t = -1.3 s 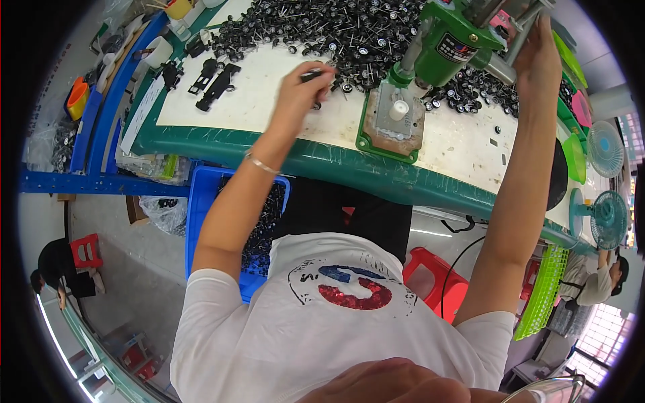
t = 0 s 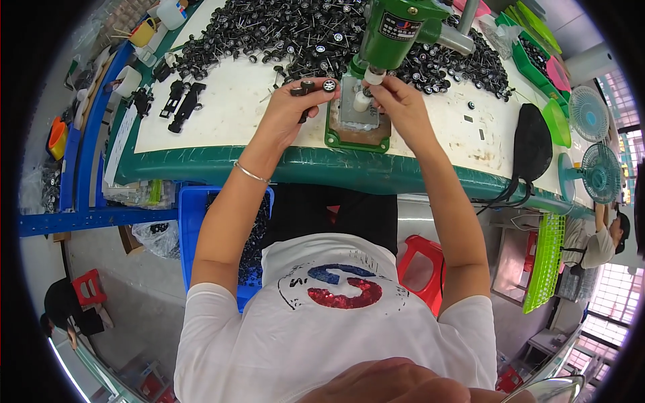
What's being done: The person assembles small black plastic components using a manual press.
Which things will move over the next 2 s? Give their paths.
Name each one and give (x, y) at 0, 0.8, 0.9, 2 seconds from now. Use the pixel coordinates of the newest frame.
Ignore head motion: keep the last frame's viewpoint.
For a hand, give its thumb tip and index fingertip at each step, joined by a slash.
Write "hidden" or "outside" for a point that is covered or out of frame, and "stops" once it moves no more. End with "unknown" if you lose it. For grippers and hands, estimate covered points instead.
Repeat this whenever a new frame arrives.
metal press lever: (469, 14) (469, 14) (469, 14) (494, 35)
black plastic toy chassis with wheels: (307, 93) (343, 82) (346, 81) (350, 89)
left hand: (329, 93)/(329, 82) (368, 90)/(365, 86) (367, 90)/(365, 84) (373, 93)/(372, 78)
right hand: (375, 90)/(369, 85) (488, 5)/outside outside (557, 11)/(543, 40)

